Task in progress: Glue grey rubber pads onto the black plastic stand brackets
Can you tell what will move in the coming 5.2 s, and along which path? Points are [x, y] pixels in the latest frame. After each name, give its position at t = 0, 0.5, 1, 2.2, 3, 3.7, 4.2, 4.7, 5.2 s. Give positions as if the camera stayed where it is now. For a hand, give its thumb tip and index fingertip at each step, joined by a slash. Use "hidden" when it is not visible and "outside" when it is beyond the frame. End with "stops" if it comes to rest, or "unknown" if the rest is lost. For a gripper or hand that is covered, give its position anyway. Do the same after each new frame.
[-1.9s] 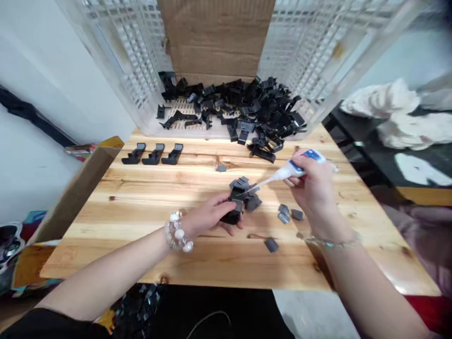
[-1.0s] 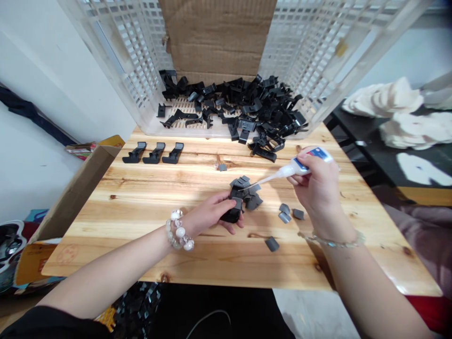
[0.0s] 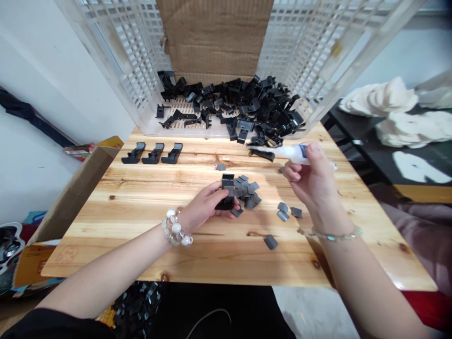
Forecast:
white glue bottle with blue label: [295, 153] [258, 176] [255, 180] [256, 183] [255, 182] [283, 164] [287, 163] [284, 161] [283, 162]
black plastic stand bracket: [226, 192] [229, 191] [230, 193] [234, 203] [235, 204] [232, 202] [211, 175] [198, 169] [191, 152]
grey rubber pad: [230, 191] [235, 191] [236, 192] [237, 191] [238, 192] [236, 190] [214, 165] [200, 161] [192, 144]
left hand: [232, 189]/[236, 192] [236, 190]/[239, 191] [238, 191]/[240, 193] [240, 201]/[242, 205] [239, 203]/[242, 207] [238, 200]/[241, 203] [212, 173]/[216, 178] [200, 178]/[197, 180] [197, 168]/[193, 159]
right hand: [307, 145]/[308, 154] [248, 180]/[251, 175] [239, 184]/[243, 188] [239, 189]/[246, 189] [238, 192]/[246, 188] [264, 165]/[273, 163] [269, 164]/[278, 163] [267, 166]/[275, 164] [265, 166]/[274, 165]

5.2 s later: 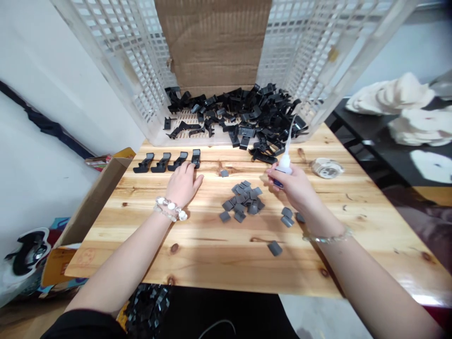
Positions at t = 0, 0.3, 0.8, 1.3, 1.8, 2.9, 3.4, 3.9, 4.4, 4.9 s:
white glue bottle with blue label: [283, 167] [296, 163] [305, 160] [287, 165] [264, 180] [256, 191] [254, 190] [252, 191] [269, 169] [294, 161]
black plastic stand bracket: [263, 156] [263, 156] [263, 156] [267, 146] [219, 188] [220, 191] [231, 196] [232, 196] [224, 195] [229, 205]
grey rubber pad: hidden hidden hidden hidden hidden [236, 201] [233, 202] [234, 198] [226, 195] [232, 203]
left hand: [201, 175]/[197, 166] [204, 171]/[201, 159] [240, 166]/[242, 161] [261, 151]/[262, 153] [222, 179]/[226, 182] [232, 196]/[231, 188] [235, 206]/[244, 189] [236, 198]/[241, 189] [230, 192]/[231, 195] [236, 200]/[238, 203]
right hand: [266, 172]/[274, 170] [278, 165]/[286, 164] [288, 159]/[295, 160] [271, 176]/[275, 170] [261, 193]/[261, 185] [239, 203]/[242, 201] [234, 199]/[239, 200] [232, 199]/[240, 197] [268, 165]/[267, 172] [286, 157]/[298, 167]

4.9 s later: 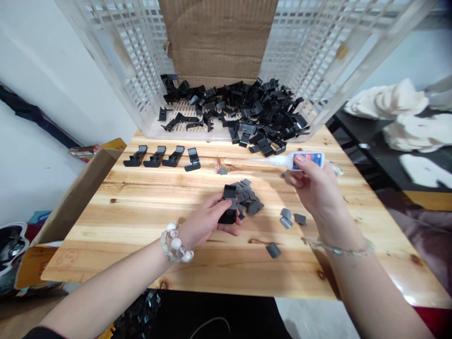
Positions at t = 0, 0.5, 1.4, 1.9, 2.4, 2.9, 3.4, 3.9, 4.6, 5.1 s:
white glue bottle with blue label: [300, 161] [299, 169] [298, 169] [299, 170] [300, 170] [308, 159] [270, 178] [263, 184] [259, 189] [259, 185]
black plastic stand bracket: [228, 204] [233, 211] [234, 213] [234, 214] [233, 213] [231, 206] [231, 199] [235, 205] [236, 208] [237, 208]
grey rubber pad: [232, 203] [236, 209] [237, 211] [237, 212] [237, 211] [235, 206] [234, 201] [240, 192] stops
left hand: [236, 200]/[238, 203] [238, 206]/[243, 209] [238, 207]/[244, 210] [241, 208]/[242, 213] [242, 207]/[242, 212] [239, 202]/[241, 207] [239, 197]/[239, 197] [241, 204]/[243, 203] [242, 207]/[244, 207] [243, 209]/[245, 205]
right hand: [292, 157]/[304, 168] [292, 168]/[300, 166] [290, 170]/[298, 167] [291, 169]/[300, 167] [289, 168]/[300, 165] [307, 155]/[315, 161] [250, 189]/[256, 185] [242, 190]/[249, 189] [239, 194]/[245, 193] [237, 196]/[248, 189]

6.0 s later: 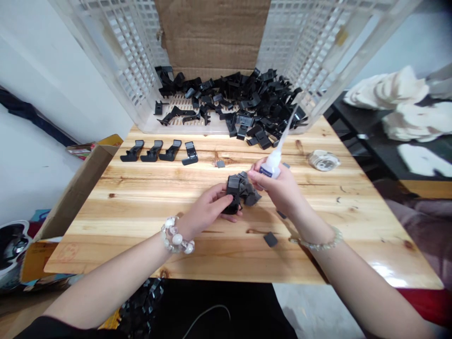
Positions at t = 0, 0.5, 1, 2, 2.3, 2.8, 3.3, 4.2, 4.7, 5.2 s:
white glue bottle with blue label: [271, 165] [299, 155] [297, 155] [291, 156] [269, 173] [253, 183] [256, 179] [252, 177] [262, 172] [255, 180]
black plastic stand bracket: [232, 194] [170, 158] [120, 183] [117, 185] stops
black plastic stand bracket: hidden hidden hidden [249, 116] [240, 186] [229, 199] [228, 195] [219, 192] stops
grey rubber pad: [233, 182] [173, 147] [124, 174] stops
grey rubber pad: hidden hidden hidden hidden hidden hidden hidden hidden [241, 180] [231, 185]
left hand: [237, 194]/[240, 193] [172, 162]/[176, 160] [122, 173]/[119, 165] [238, 124]/[240, 115] [224, 180]/[228, 179] [217, 188]/[223, 188] [232, 202]/[232, 185] [230, 189]/[226, 188] [227, 186]/[223, 188] [231, 191]/[228, 198]
right hand: [247, 173]/[256, 172] [281, 151]/[291, 155] [276, 154]/[284, 158] [276, 152]/[279, 157] [258, 191]/[256, 183] [241, 205]/[240, 191] [240, 194]/[246, 183] [243, 189]/[246, 185] [244, 181]/[251, 180] [235, 190]/[242, 187]

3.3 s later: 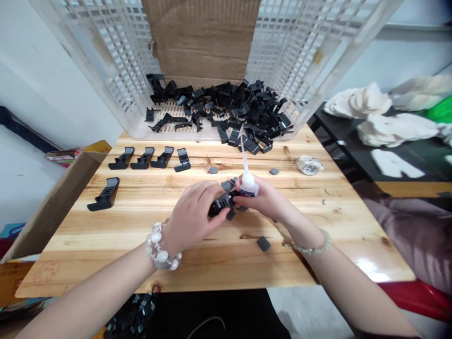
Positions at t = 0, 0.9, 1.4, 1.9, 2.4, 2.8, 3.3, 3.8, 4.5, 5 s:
white glue bottle with blue label: [248, 186] [244, 183] [253, 178] [247, 187] [246, 189] [242, 191] [238, 191] [264, 166] [290, 163] [289, 165]
black plastic stand bracket: [221, 202] [212, 199] [211, 198] [212, 200] [213, 201] [217, 198] [219, 197] [212, 194] [217, 203] [218, 211]
grey rubber pad: hidden hidden [234, 187] [224, 192] [224, 194] [221, 201] [222, 200] [215, 195] [220, 202] [222, 209]
left hand: [225, 209]/[225, 192] [223, 196]/[219, 195] [220, 193]/[216, 195] [224, 198]/[221, 205] [219, 197]/[221, 199] [223, 209]/[231, 191] [225, 199]/[232, 190] [216, 192]/[221, 191] [223, 199]/[227, 200] [227, 205]/[229, 213]
right hand: [233, 201]/[238, 190] [236, 195]/[239, 191] [236, 188]/[243, 187] [228, 197]/[235, 193] [226, 193]/[229, 192] [222, 200]/[228, 199] [220, 201]/[229, 198] [266, 158]/[262, 164] [281, 154]/[295, 169] [278, 161]/[293, 159]

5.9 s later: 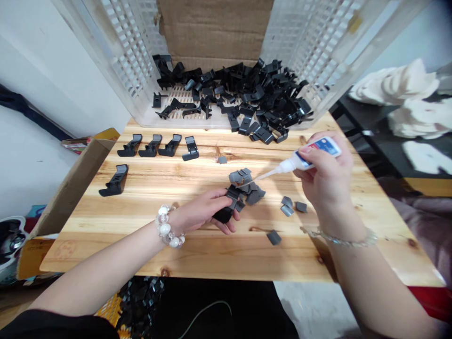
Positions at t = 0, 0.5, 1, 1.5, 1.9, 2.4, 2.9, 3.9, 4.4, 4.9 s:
white glue bottle with blue label: [312, 154] [310, 155] [308, 156] [310, 155] [308, 155] [290, 148] [249, 180] [253, 180] [257, 175] [258, 175]
black plastic stand bracket: [227, 205] [227, 206] [227, 206] [227, 201] [229, 199] [228, 192] [228, 190] [232, 196] stops
grey rubber pad: [232, 202] [231, 202] [232, 203] [232, 199] [233, 200] [232, 193] [232, 192] [236, 184] stops
left hand: [238, 200]/[240, 206] [238, 200]/[239, 207] [237, 201]/[240, 207] [236, 196]/[239, 201] [235, 197]/[237, 201] [234, 190]/[236, 192] [236, 189]/[237, 187] [236, 198]/[242, 198] [237, 200]/[243, 199] [238, 201]/[245, 196]
right hand: [298, 147]/[315, 147] [297, 151]/[313, 148] [294, 155]/[309, 149] [298, 152]/[310, 147] [296, 153]/[311, 147] [285, 151]/[292, 151] [233, 191]/[239, 188] [239, 185]/[243, 185] [238, 185]/[247, 181] [239, 186]/[248, 181]

